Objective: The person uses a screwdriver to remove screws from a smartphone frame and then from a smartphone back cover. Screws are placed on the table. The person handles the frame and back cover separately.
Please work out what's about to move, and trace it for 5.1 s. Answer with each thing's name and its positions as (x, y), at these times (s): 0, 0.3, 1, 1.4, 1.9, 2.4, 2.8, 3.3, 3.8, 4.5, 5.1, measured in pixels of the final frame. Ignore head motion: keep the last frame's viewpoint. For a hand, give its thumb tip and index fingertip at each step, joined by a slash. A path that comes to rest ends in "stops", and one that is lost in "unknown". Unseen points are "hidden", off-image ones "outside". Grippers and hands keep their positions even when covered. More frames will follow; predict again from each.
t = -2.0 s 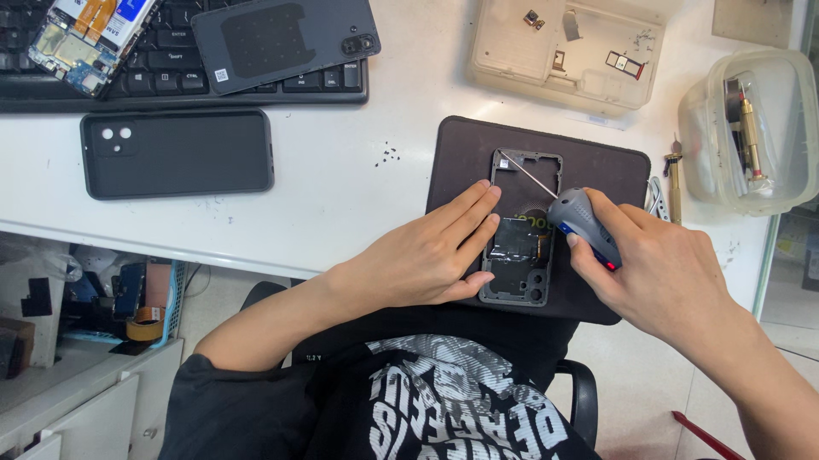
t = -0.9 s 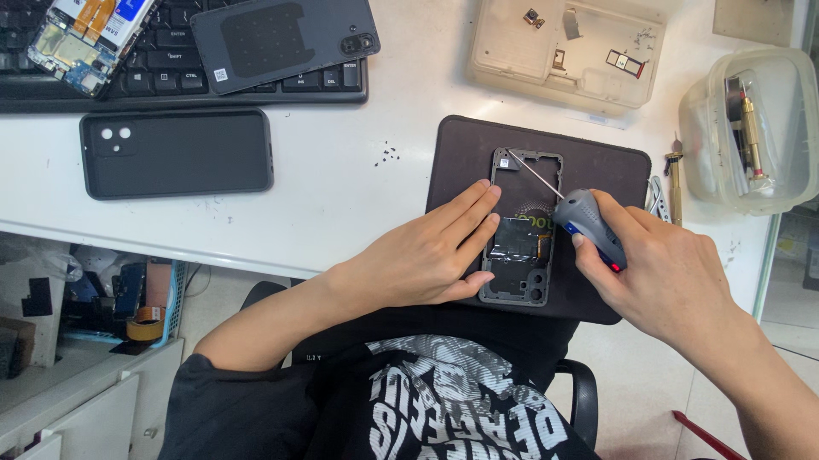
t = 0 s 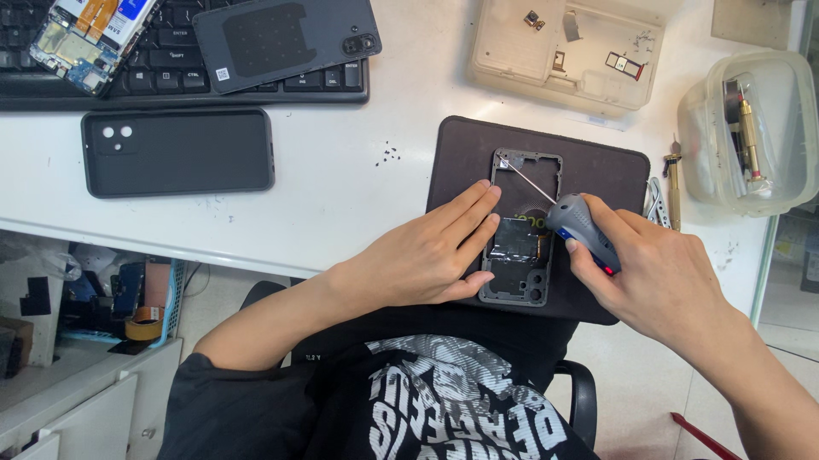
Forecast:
gray electric screwdriver: (580, 230) (580, 229) (580, 229) (577, 227) (579, 224) (585, 263) (556, 299) (590, 301) (602, 290) (590, 232) (586, 230)
hollow smartphone frame: (521, 227) (521, 227) (521, 228) (520, 228) (520, 227) (515, 235) stops
left hand: (487, 281)/(487, 216) (487, 281)/(487, 216) (486, 280)/(486, 217) (486, 280)/(486, 215) (485, 278)/(486, 214) (489, 245)/(501, 191) (514, 230)/(527, 226) (391, 125)/(412, 121) (380, 151)/(387, 132) (482, 271)/(483, 215) (484, 271)/(485, 215)
right hand: (572, 250)/(586, 197) (572, 247)/(585, 195) (572, 249)/(584, 196) (570, 247)/(586, 195) (571, 242)/(588, 193) (581, 280)/(584, 236) (566, 313)/(543, 273) (598, 311)/(572, 271) (611, 300)/(587, 259) (579, 253)/(589, 199) (577, 252)/(584, 198)

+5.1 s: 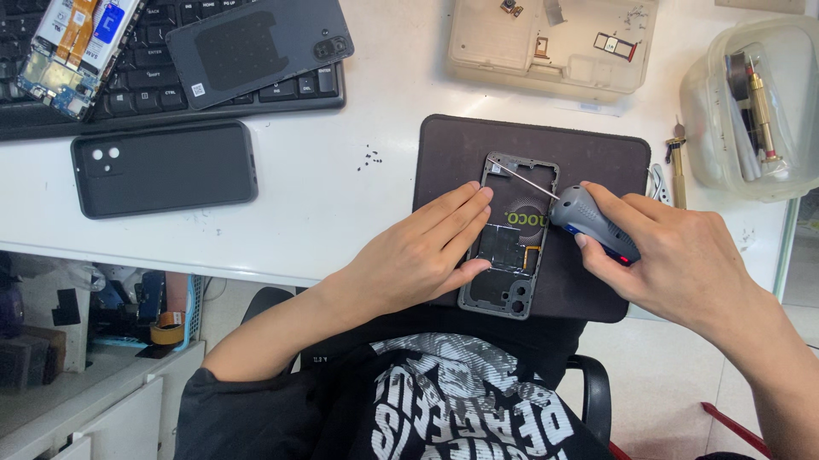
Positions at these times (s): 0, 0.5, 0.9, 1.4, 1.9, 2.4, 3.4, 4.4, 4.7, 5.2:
gray electric screwdriver: (590, 221) (589, 221) (587, 219) (594, 223) (587, 223) (587, 219) (581, 291) (637, 282) (639, 282) (629, 261)
hollow smartphone frame: (509, 235) (509, 235) (509, 235) (510, 234) (511, 234) (510, 233) (502, 219) stops
right hand: (581, 244)/(587, 187) (585, 244)/(589, 187) (579, 241)/(589, 185) (590, 245)/(599, 187) (580, 245)/(591, 187) (580, 242)/(589, 185) (574, 311)/(579, 257) (637, 293)/(627, 250) (639, 290)/(626, 251) (614, 277)/(636, 227)

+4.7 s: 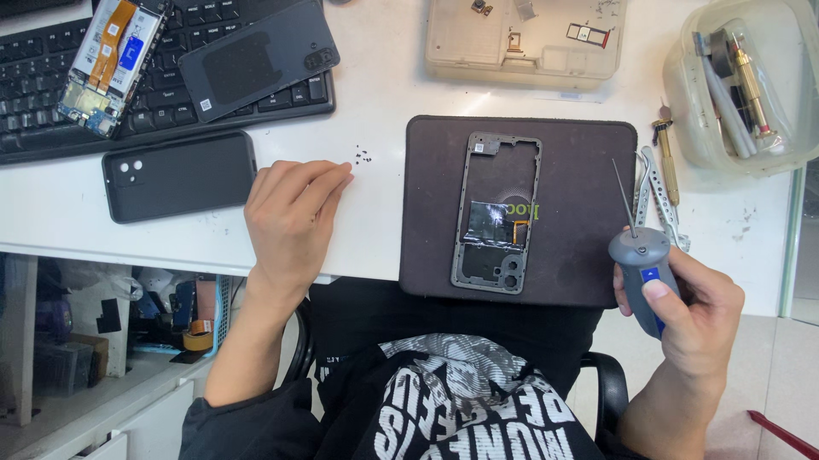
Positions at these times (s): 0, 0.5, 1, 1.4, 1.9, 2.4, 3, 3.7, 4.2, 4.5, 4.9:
gray electric screwdriver: (645, 271) (632, 249) (620, 245) (621, 249) (601, 254) (603, 253) (604, 255) (594, 257) (577, 264) (596, 254) (600, 254)
left hand: (343, 179)/(344, 162) (548, 308)/(490, 211) (480, 280)/(471, 206) (483, 277)/(470, 200) stops
right hand: (643, 278)/(631, 240) (617, 266)/(637, 214) (608, 257)/(630, 205) (607, 259)/(640, 216) (589, 265)/(620, 221) (589, 264)/(619, 219) (590, 265)/(622, 219) (582, 269)/(608, 225) (565, 278)/(587, 231) (582, 267)/(609, 221) (587, 265)/(615, 220)

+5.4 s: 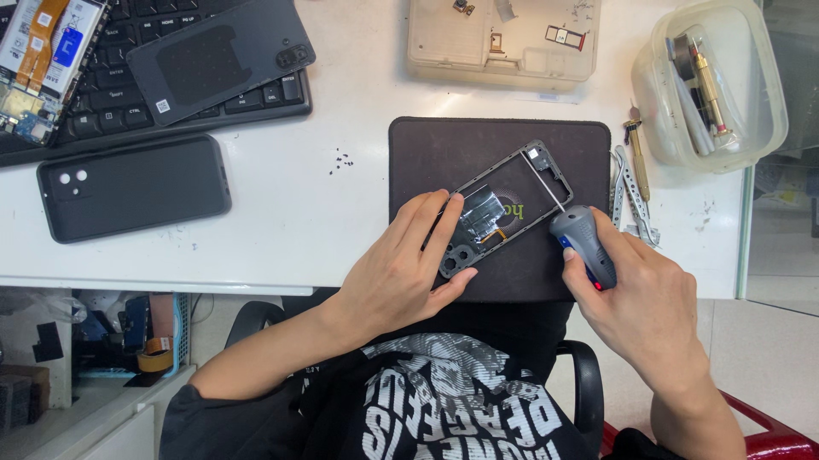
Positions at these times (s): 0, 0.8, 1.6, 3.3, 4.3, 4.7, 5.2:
gray electric screwdriver: (582, 243) (592, 235) (618, 258) (616, 268) (608, 273) (605, 275) (585, 287)
hollow smartphone frame: (491, 210) (491, 210) (492, 212) hidden hidden (151, 21) (151, 21)
dark gray smartphone back cover: (220, 59) (220, 59) (220, 59) (220, 59) (218, 33) (398, 177) (470, 223)
right hand: (570, 254)/(595, 212) (580, 246)/(606, 207) (603, 266)/(630, 229) (605, 272)/(604, 248) (600, 280)/(602, 246) (595, 282)/(598, 246) (574, 301)/(587, 251)

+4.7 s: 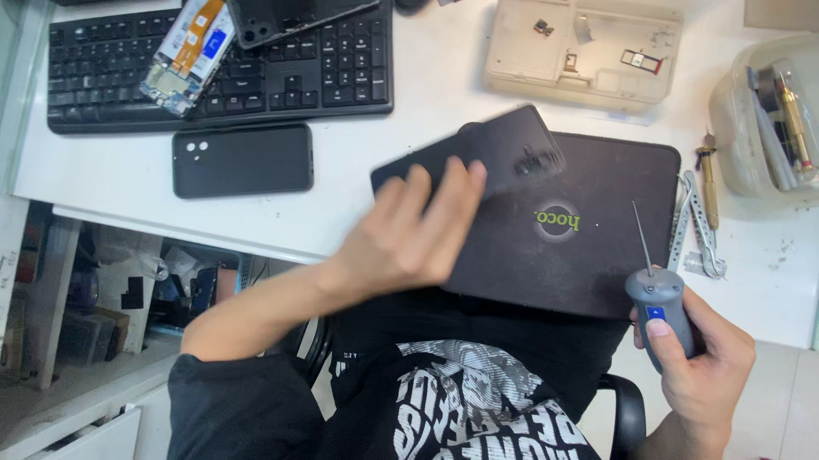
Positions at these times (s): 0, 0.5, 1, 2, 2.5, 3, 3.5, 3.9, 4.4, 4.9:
gray electric screwdriver: (660, 309) (637, 316) (604, 295) (607, 291) (621, 282) (642, 289) (655, 290) (655, 289) (658, 285) (656, 282)
dark gray smartphone back cover: (468, 166) (523, 230) (525, 231) (525, 231) (523, 231) (510, 233) (503, 234) stops
left hand: (437, 192)/(458, 162) (517, 286)/(505, 225) (516, 281)/(516, 225) (520, 281)/(519, 224) (521, 283)/(520, 226) (492, 280)/(516, 229) (480, 275)/(508, 233) stops
right hand: (648, 315)/(656, 278) (623, 330)/(643, 280) (591, 308)/(616, 260) (594, 302)/(618, 258) (607, 295)/(631, 251) (630, 304)/(645, 250) (653, 316)/(659, 260) (649, 312)/(654, 253) (657, 309)/(655, 251) (650, 304)/(651, 244)

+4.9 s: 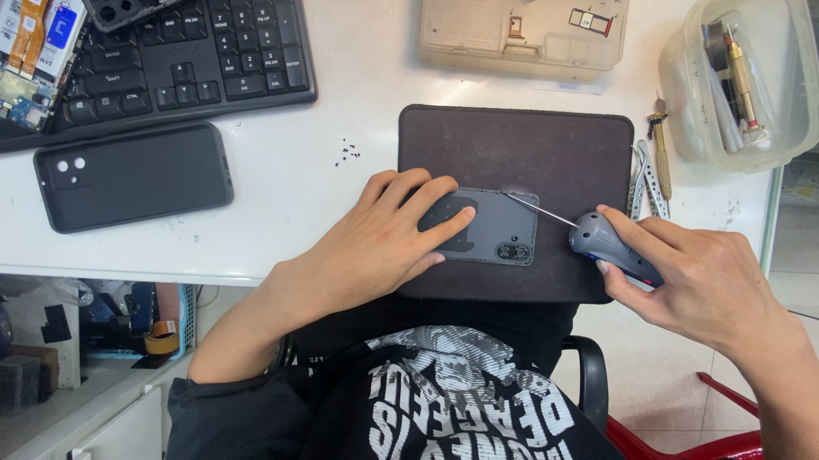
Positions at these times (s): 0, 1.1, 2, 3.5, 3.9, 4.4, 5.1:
left hand: (443, 261)/(468, 216) (443, 260)/(470, 216) (443, 260)/(471, 216) (444, 260)/(471, 214) (443, 260)/(476, 213) (470, 263)/(488, 213) (468, 261)/(487, 215)

